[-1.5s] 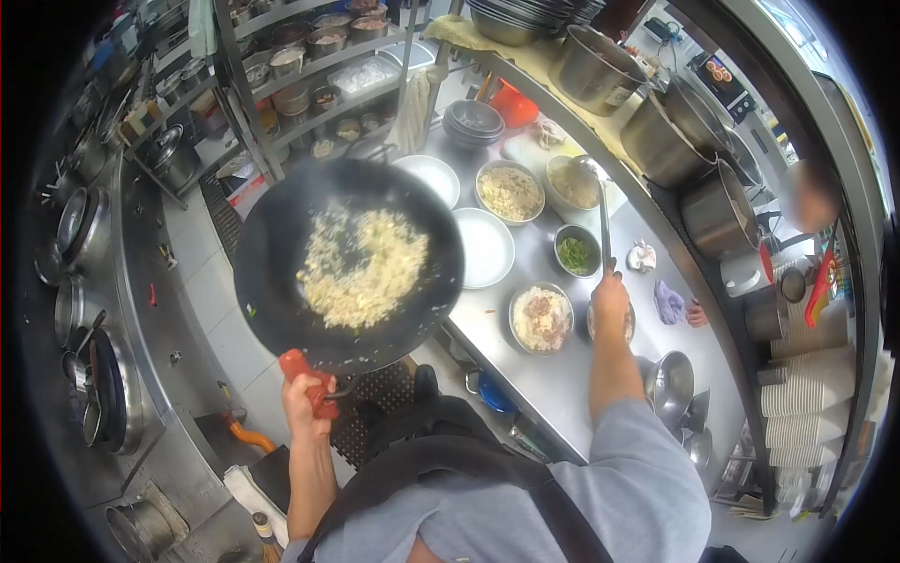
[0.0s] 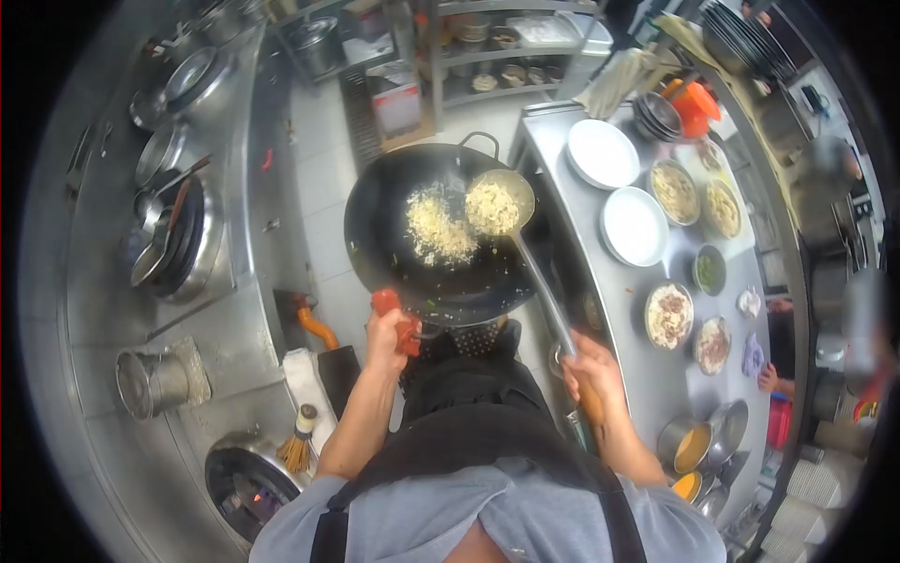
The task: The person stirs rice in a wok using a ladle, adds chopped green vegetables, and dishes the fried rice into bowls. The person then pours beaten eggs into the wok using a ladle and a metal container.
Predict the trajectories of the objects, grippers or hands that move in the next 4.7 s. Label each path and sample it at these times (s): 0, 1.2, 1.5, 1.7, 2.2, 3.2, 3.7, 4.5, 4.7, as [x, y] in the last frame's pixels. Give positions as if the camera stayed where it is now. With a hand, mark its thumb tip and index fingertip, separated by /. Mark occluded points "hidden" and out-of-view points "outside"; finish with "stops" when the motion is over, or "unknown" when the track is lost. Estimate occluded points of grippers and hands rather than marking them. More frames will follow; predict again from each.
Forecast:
black wok: [447, 234] [470, 210] [446, 178] [414, 208] [379, 203] [386, 249] [404, 246] [387, 291] [349, 306]
long metal ladle with wooden grip: [539, 281] [741, 268] [712, 254] [646, 256] [426, 253] [432, 312] [446, 284] [713, 271] [714, 262]
small red cloth: [397, 321] [449, 304] [419, 256] [394, 305] [350, 300] [335, 339] [358, 331] [389, 410] [368, 452]
left hand: [403, 311]/[398, 295] [431, 296]/[427, 286] [410, 234]/[409, 234] [400, 294]/[392, 283] [371, 282]/[362, 272] [348, 320]/[344, 313] [372, 318]/[357, 305] [372, 379]/[357, 370] [346, 425]/[328, 411]
right hand: [570, 356]/[564, 328] [722, 297]/[735, 287] [689, 315]/[695, 292] [640, 361]/[651, 323] [464, 313]/[455, 282] [489, 367]/[473, 342] [483, 350]/[471, 316] [701, 325]/[716, 295] [700, 316]/[717, 289]

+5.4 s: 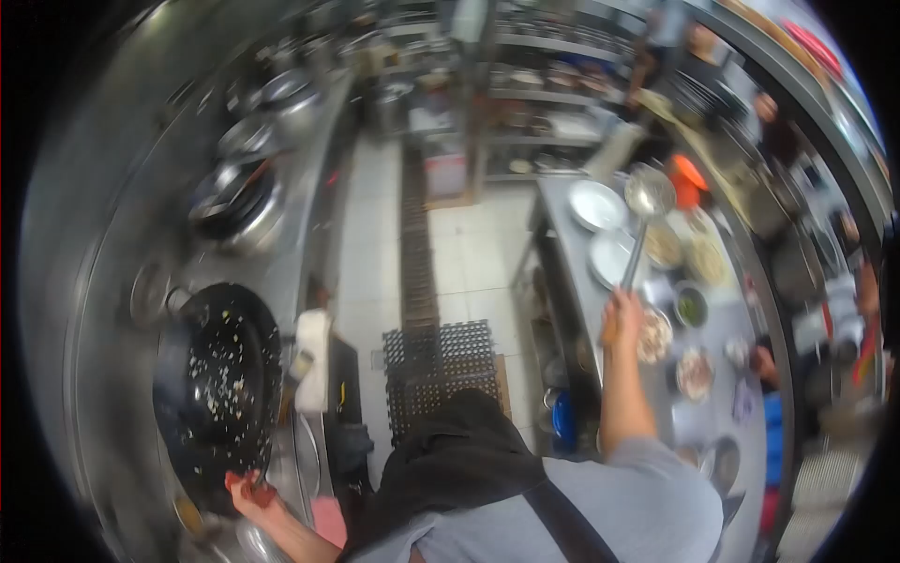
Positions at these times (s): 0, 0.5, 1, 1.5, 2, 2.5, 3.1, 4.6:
black wok: [218, 391] [218, 418] [212, 436] stops
long metal ladle with wooden grip: [633, 260] [299, 317] [215, 371] [166, 470] [162, 468] [179, 485] [230, 549] [174, 393]
small red cloth: [249, 488] [261, 469] [253, 456] [317, 511] [314, 510] [317, 518] stops
left hand: [237, 474]/[226, 468] [248, 463]/[242, 468] [233, 454]/[237, 455] [312, 510]/[311, 521] [308, 513]/[308, 522] [314, 518]/[312, 537] [458, 495]/[464, 496] [341, 391]/[344, 388]
right hand: [617, 284]/[620, 289] [379, 345]/[369, 339] [260, 351]/[254, 355] [180, 463]/[174, 459] [164, 456]/[159, 459] [194, 483]/[191, 480] [232, 537]/[226, 541] [195, 368]/[178, 376]

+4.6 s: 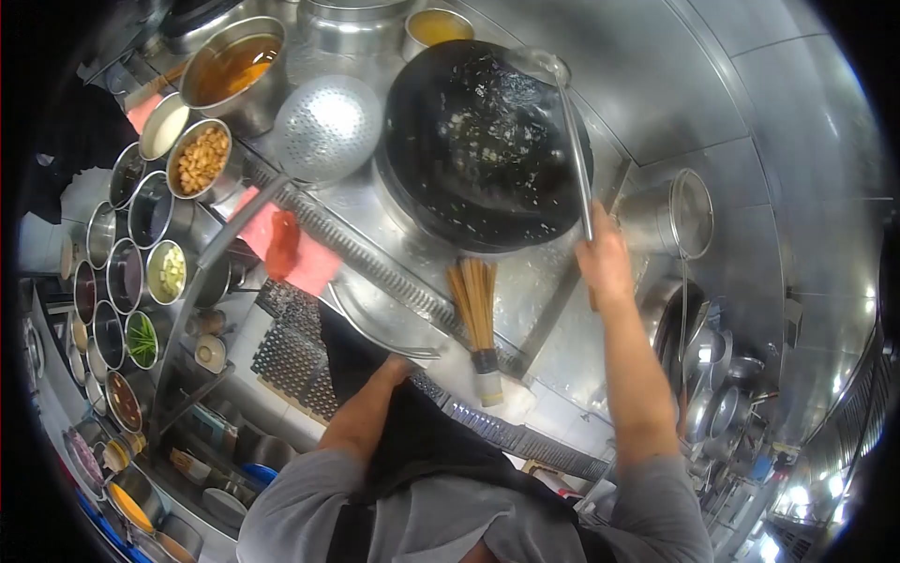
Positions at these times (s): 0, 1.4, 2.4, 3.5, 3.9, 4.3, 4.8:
long metal ladle with wooden grip: [577, 155] [555, 275] [550, 258] [557, 258] [591, 270] [454, 170] [249, 128]
small red cloth: [283, 243] [281, 227] [276, 276] [299, 247] stops
left hand: [426, 342]/[427, 340] [285, 234]/[263, 221] [285, 290]/[292, 278] [292, 183]/[298, 161] [260, 338]/[258, 320] [260, 398]/[262, 401] [243, 382]/[244, 378]
right hand: [587, 236]/[597, 196] [572, 363]/[580, 329] [392, 252]/[391, 241] [563, 344]/[575, 313] [579, 348]/[593, 323] [469, 303]/[467, 259] [271, 181]/[271, 163]

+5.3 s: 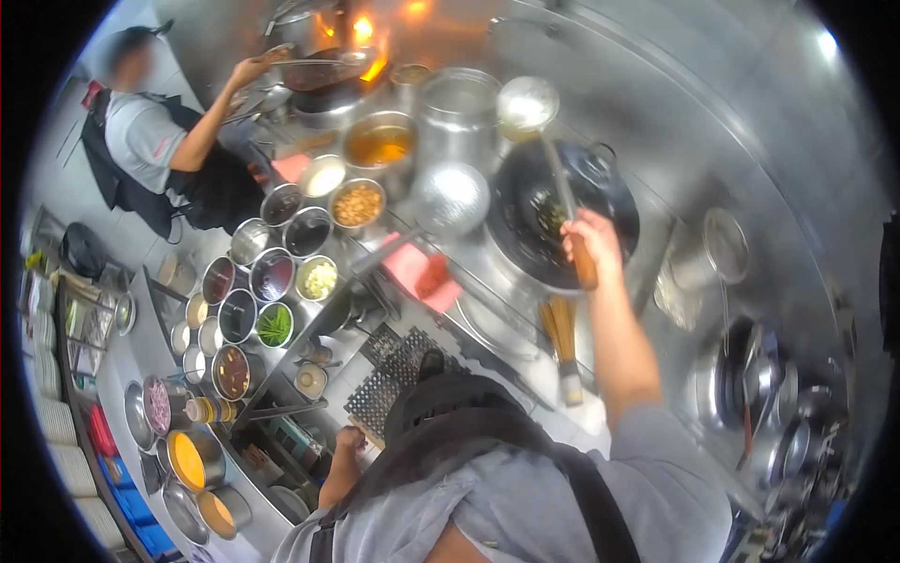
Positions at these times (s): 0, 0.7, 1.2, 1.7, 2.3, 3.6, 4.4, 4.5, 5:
long metal ladle with wooden grip: [560, 180] [620, 306] [250, 400] [207, 436] [190, 437] [419, 399] [601, 259] [600, 250] [598, 244]
metal container of pale beaten egg: [224, 511] [224, 511] [222, 512] [221, 512] [223, 522] [254, 355] [545, 147] [552, 146] [563, 146]
left hand: [360, 436]/[359, 437] [314, 474]/[314, 469] [234, 531]/[242, 531] [234, 531]/[240, 534] [238, 543]/[243, 549] [228, 383]/[230, 393] [532, 130]/[529, 124] [541, 126]/[539, 120] [553, 121]/[550, 122]
right hand: [569, 220]/[565, 209] [600, 364]/[611, 345] [320, 472]/[306, 438] [222, 459]/[207, 443] [179, 454]/[188, 443] [494, 465]/[477, 443] [601, 300]/[594, 299] [600, 289]/[592, 290] [600, 280]/[590, 276]

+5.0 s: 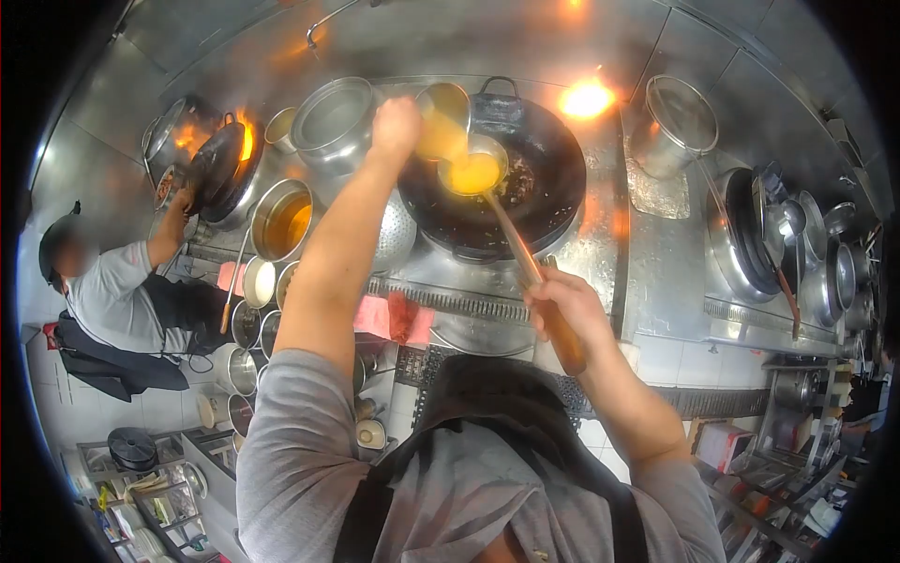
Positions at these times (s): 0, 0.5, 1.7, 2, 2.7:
long metal ladle with wooden grip: [515, 246] [520, 271] [520, 247] [551, 214] [570, 229]
metal container of pale beaten egg: [440, 121] [443, 128] [397, 148] [348, 227] [368, 248]
left hand: [409, 108]/[409, 108] [409, 117]/[409, 116] [369, 174]/[373, 170] [323, 248]/[325, 248] [353, 274]/[352, 270]
right hand: [537, 286]/[526, 282] [544, 309]/[538, 312] [538, 278]/[536, 280] [557, 251]/[555, 242] [600, 308]/[600, 271]

